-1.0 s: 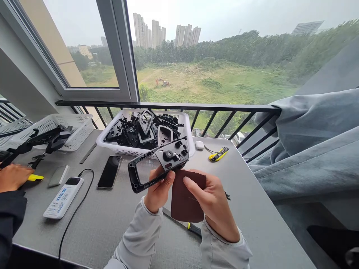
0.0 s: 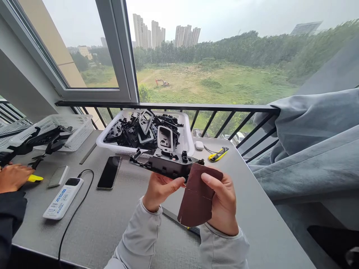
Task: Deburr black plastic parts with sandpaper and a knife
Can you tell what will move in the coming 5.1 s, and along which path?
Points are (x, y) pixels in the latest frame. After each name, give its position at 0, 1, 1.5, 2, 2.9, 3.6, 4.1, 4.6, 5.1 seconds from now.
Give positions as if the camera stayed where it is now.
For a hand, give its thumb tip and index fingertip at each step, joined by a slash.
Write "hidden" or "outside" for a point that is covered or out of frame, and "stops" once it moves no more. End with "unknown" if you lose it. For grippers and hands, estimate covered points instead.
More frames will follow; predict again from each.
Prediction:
black plastic switch panel frame: (167, 165) (156, 165) (157, 163) (164, 165) (164, 158) (160, 155) (161, 157) (167, 156) (160, 151)
reddish-brown sandpaper sheet: (199, 196) (191, 200) (195, 198) (200, 190) (193, 192) (195, 205) (197, 205) (190, 194) (181, 191)
left hand: (184, 179)/(181, 172) (175, 175)/(173, 165) (170, 173)/(167, 162) (185, 189)/(180, 163) (165, 162)/(170, 163) (175, 169)/(175, 178) (163, 162)/(168, 162) (161, 156)/(142, 145) (171, 161)/(171, 157)
right hand: (202, 174)/(198, 175) (183, 180)/(186, 189) (191, 176)/(188, 180) (204, 167)/(200, 171) (192, 170)/(190, 174) (184, 179)/(186, 186) (186, 179)/(185, 182) (192, 169)/(192, 174) (183, 169)/(180, 175)

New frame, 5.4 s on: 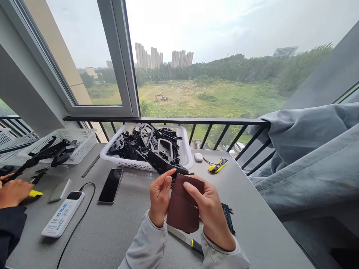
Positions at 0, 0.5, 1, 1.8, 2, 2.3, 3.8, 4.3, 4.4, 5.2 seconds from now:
black plastic switch panel frame: (161, 162) (165, 164) (174, 172) (144, 208) (144, 208) (146, 199) (149, 198) stops
reddish-brown sandpaper sheet: (185, 203) (190, 209) (205, 236) (174, 244) (169, 246) (169, 233) (166, 245) (168, 246) (171, 243) (170, 243)
left hand: (170, 175)/(175, 171) (172, 179)/(178, 172) (182, 188)/(191, 181) (150, 219)/(144, 215) (151, 223)/(143, 215) (153, 208)/(145, 205) (157, 213)/(151, 210) (153, 215)/(147, 206) (156, 218)/(148, 207) (153, 215)/(148, 200)
right hand: (183, 181)/(181, 182) (186, 184)/(183, 182) (194, 201)/(192, 201) (173, 223)/(170, 219) (166, 226)/(166, 224) (169, 219)/(169, 215) (165, 225)/(166, 233) (167, 225)/(168, 224) stops

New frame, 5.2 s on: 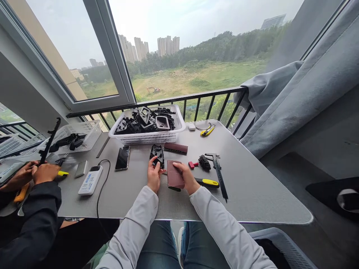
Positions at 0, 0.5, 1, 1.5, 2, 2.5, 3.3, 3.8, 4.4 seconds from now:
black plastic switch panel frame: (157, 155) (157, 154) (156, 154) (156, 154) (160, 156) (167, 157) (168, 157) (169, 159) (171, 159)
reddish-brown sandpaper sheet: (175, 175) (173, 177) (172, 181) (172, 182) (174, 177) (173, 181) (175, 178) (174, 178) (171, 179)
narrow folded brown sandpaper: (176, 149) (176, 149) (176, 149) (176, 149) (180, 148) (188, 148) (189, 148) (191, 149) (192, 147)
left hand: (160, 162)/(155, 157) (165, 164)/(162, 165) (163, 162)/(164, 161) (164, 164)/(166, 162) (161, 163)/(156, 162) (161, 163)/(158, 162) (160, 163)/(157, 160) (157, 160)/(152, 163) (160, 162)/(156, 165)
right hand: (172, 163)/(173, 165) (171, 165)/(171, 166) (169, 170)/(169, 173) (169, 171)/(170, 174) (171, 165)/(172, 167) (167, 170)/(167, 171) (171, 166)/(171, 168) (171, 166)/(169, 166) (168, 168)/(166, 169)

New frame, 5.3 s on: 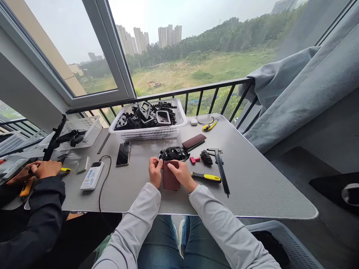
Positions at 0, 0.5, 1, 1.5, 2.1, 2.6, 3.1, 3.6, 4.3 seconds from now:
black plastic switch panel frame: (173, 154) (168, 154) (165, 155) (166, 156) (168, 154) (169, 154) (169, 155) (164, 156) (158, 158)
reddish-brown sandpaper sheet: (171, 176) (180, 168) (183, 167) (181, 168) (173, 176) (174, 177) (174, 178) (183, 166) (176, 174)
left hand: (162, 159)/(158, 162) (156, 156)/(150, 160) (161, 159)/(154, 156) (155, 158)/(158, 160) (163, 159)/(165, 158) (163, 158)/(166, 158) (161, 157)/(165, 158) (161, 159)/(159, 161) (167, 163)/(167, 160)
right hand: (169, 164)/(167, 165) (181, 155)/(180, 159) (186, 154)/(183, 155) (182, 156)/(182, 157) (170, 164)/(169, 166) (170, 165)/(170, 168) (169, 165)/(171, 169) (186, 155)/(186, 157) (175, 161)/(176, 165)

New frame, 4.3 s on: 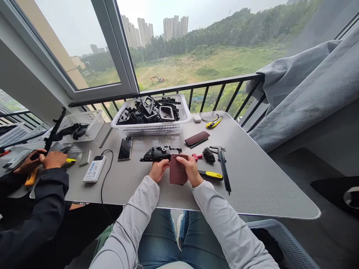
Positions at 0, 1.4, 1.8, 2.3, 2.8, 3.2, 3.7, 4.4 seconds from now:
black plastic switch panel frame: (160, 154) (158, 154) (158, 155) (154, 157) (154, 159) (154, 159) (154, 158) (151, 158)
reddish-brown sandpaper sheet: (178, 170) (183, 166) (186, 165) (180, 169) (178, 173) (180, 174) (180, 169) (178, 171)
right hand: (177, 157)/(178, 161) (183, 153)/(184, 156) (185, 152)/(183, 154) (178, 156)/(179, 159) (173, 162)/(175, 165) (175, 162)/(178, 166) (180, 156)/(181, 159) (175, 159)/(175, 161)

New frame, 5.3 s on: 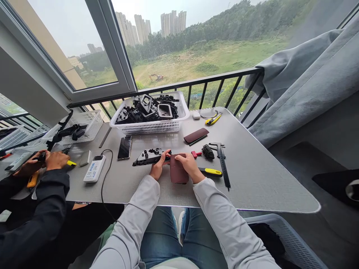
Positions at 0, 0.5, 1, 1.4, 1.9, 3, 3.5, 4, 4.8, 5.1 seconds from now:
black plastic switch panel frame: (151, 157) (150, 155) (156, 153) (161, 145) (152, 142) (154, 145) (156, 147) (157, 147) (164, 148) (166, 147)
reddish-brown sandpaper sheet: (178, 169) (181, 166) (183, 164) (177, 167) (172, 167) (177, 166) (176, 167) (177, 168) (184, 160) (181, 162)
left hand: (164, 153)/(171, 151) (166, 155)/(167, 152) (167, 156)/(168, 150) (167, 153)/(166, 152) (161, 150)/(161, 153) (160, 149)/(160, 152) (165, 152)/(160, 150) (164, 152)/(161, 150) (168, 154)/(158, 144) (174, 159)/(171, 152)
right hand: (174, 157)/(178, 161) (179, 152)/(180, 156) (179, 150)/(177, 154) (175, 154)/(174, 155) (168, 157)/(168, 160) (172, 153)/(171, 156) (171, 154)/(172, 158) (171, 154)/(172, 158) (183, 146)/(183, 150) (181, 148)/(182, 153)

